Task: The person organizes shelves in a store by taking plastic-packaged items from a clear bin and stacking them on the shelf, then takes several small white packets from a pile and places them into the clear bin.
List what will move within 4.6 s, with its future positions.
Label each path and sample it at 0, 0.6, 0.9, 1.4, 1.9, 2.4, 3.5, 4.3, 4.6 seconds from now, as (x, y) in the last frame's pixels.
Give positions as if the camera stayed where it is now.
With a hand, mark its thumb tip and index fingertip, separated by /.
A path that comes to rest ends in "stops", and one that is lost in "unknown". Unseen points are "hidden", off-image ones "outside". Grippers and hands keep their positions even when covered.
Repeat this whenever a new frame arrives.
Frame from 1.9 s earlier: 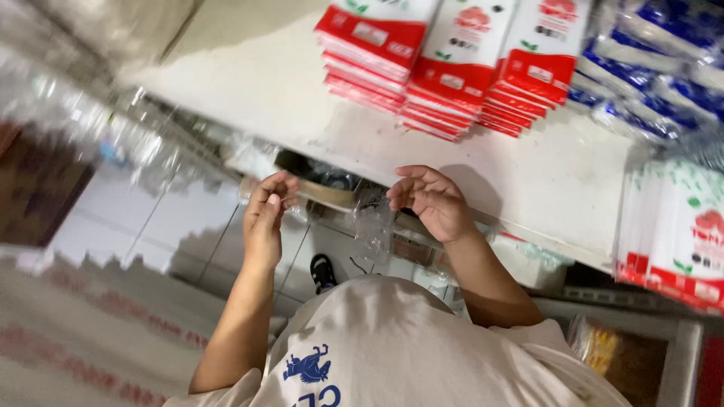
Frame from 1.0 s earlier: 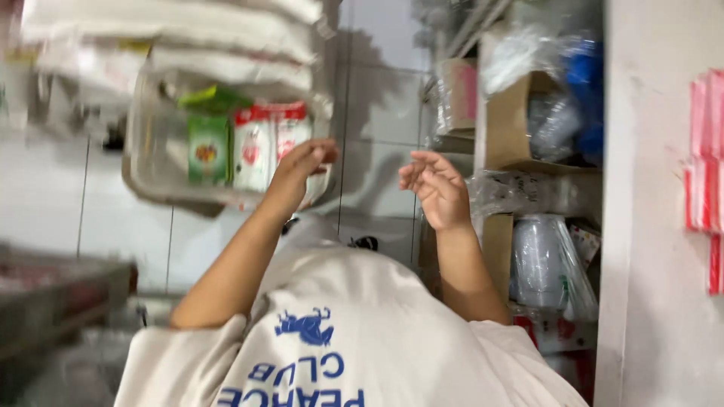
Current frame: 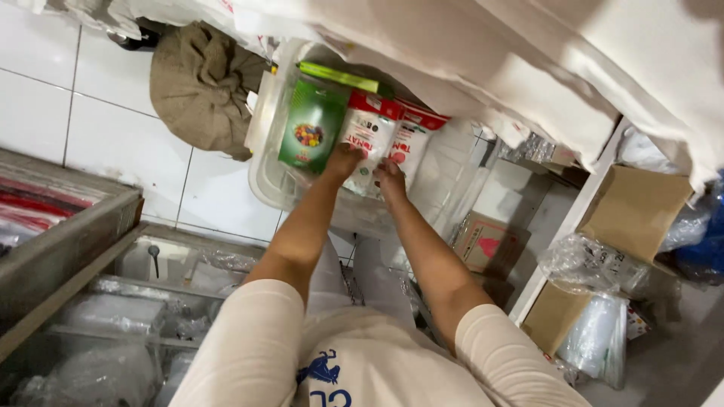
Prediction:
white and red TOMAT plastic bag pack: (366, 138) (369, 134) (364, 165) outside outside outside outside outside outside
left hand: (373, 144)/(372, 150) (371, 141)/(370, 154) (329, 133)/(354, 149) (381, 280)/(440, 300) (495, 303)/(560, 333) (510, 306)/(538, 321) outside outside unknown
right hand: (375, 168)/(380, 157) (365, 161)/(365, 154) (370, 196)/(376, 188) (495, 353)/(488, 344) outside (532, 377)/(606, 378) outside outside outside

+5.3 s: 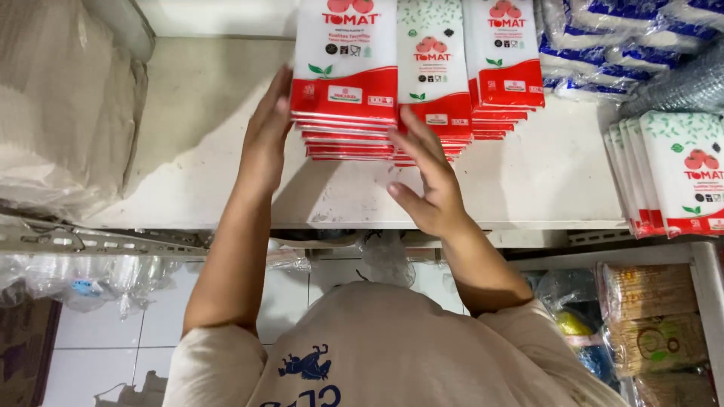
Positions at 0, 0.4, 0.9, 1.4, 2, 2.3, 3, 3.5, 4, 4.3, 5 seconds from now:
white and red TOMAT plastic bag pack: (347, 34) (233, 110) (233, 110) hidden hidden hidden hidden hidden hidden hidden hidden
white and red TOMAT plastic bag pack: outside outside outside outside outside (125, 406) outside outside outside outside outside
left hand: (287, 100)/(283, 69) (222, 276)/(206, 238) (205, 366)/(211, 339) (168, 399)/(181, 384) (184, 384)/(191, 382) (181, 383)/(192, 380) outside outside outside outside outside/(154, 356)
right hand: (389, 183)/(394, 132) (354, 261)/(337, 235) (268, 335)/(250, 324) (198, 388)/(192, 388) outside/(144, 400) outside/(144, 397) outside outside outside outside outside

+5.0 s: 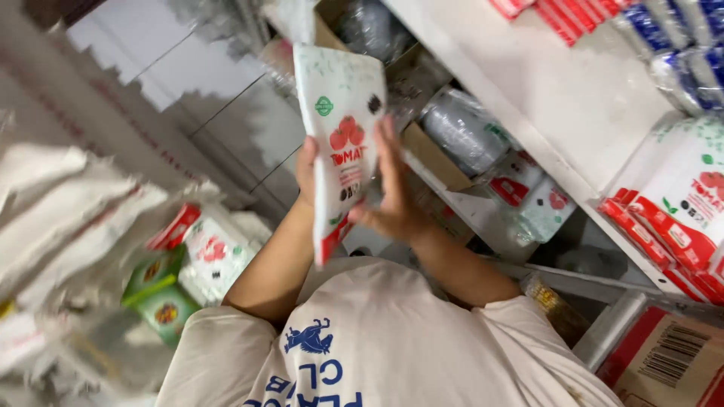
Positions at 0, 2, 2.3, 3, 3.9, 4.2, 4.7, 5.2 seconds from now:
white and red TOMAT plastic bag pack: (342, 149) outside (644, 1) outside stops
white and red TOMAT plastic bag pack: (209, 249) (209, 249) (209, 249) (209, 249) (209, 249) (209, 249) (188, 217) (190, 220)
right hand: (354, 205)/(382, 125) (603, 66)/(650, 40) (597, 61)/(646, 32) (501, 120)/(513, 83) (209, 210)/(198, 210) (182, 221)/(183, 222) (179, 238)/(194, 231) (189, 238)/(187, 230)

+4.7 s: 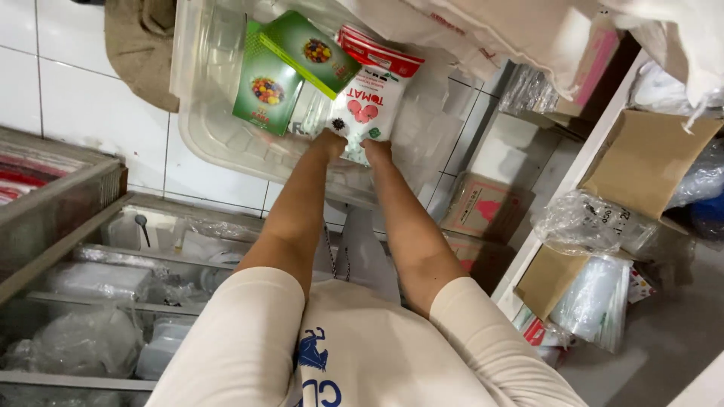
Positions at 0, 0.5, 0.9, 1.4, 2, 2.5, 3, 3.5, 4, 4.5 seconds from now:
white and red TOMAT plastic bag pack: (368, 99) (368, 110) (378, 293) outside outside outside outside outside outside outside
left hand: (347, 137)/(333, 138) (342, 140)/(339, 146) (313, 138)/(338, 155) (418, 345)/(463, 323) outside/(616, 394) outside outside outside outside outside
right hand: (357, 134)/(367, 135) (366, 149)/(368, 133) (422, 303)/(404, 295) outside outside outside outside outside outside outside

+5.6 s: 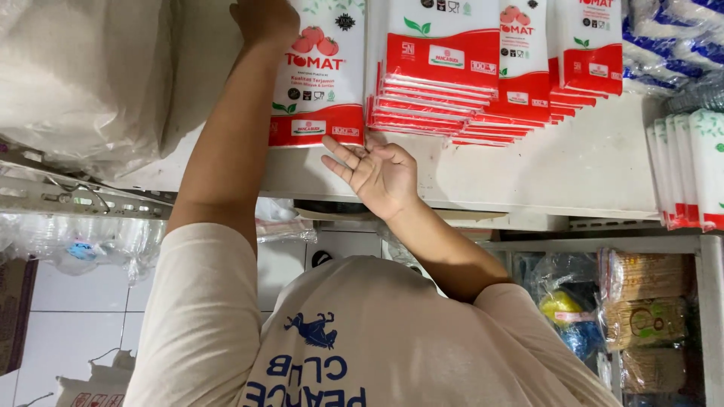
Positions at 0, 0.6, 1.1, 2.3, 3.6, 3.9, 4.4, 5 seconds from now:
white and red TOMAT plastic bag pack: (317, 62) (263, 29) stops
white and red TOMAT plastic bag pack: (216, 341) (216, 341) (216, 341) (216, 341) (194, 385) outside outside outside
left hand: (282, 6)/(274, 0) (229, 66)/(202, 20) (188, 290)/(185, 268) (213, 386)/(218, 376) outside/(209, 406) outside outside outside
right hand: (378, 149)/(361, 132) (340, 196)/(304, 203) (314, 219)/(291, 233) (200, 356)/(207, 354) (194, 380)/(192, 375) outside outside outside

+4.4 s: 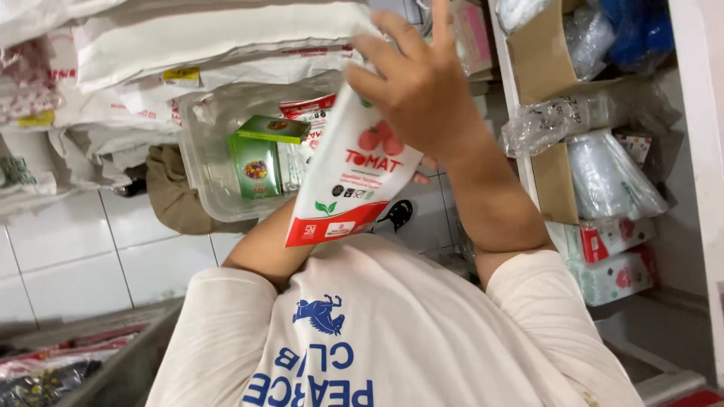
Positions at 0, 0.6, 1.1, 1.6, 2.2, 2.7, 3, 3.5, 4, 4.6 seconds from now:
white and red TOMAT plastic bag pack: (364, 153) (445, 108) (495, 96) (651, 94) outside outside outside outside outside outside
left hand: (346, 124)/(411, 133) (417, 79)/(474, 71) (505, 57)/(516, 32) (637, 191)/(657, 144) outside outside outside outside outside (666, 60)/(647, 75)
right hand: (368, 99)/(360, 93) (417, 127)/(436, 58) (501, 93)/(551, 27) (681, 105)/(630, 68) (720, 118)/(703, 77) outside (718, 126)/(711, 100) outside outside (698, 125)/(674, 114)

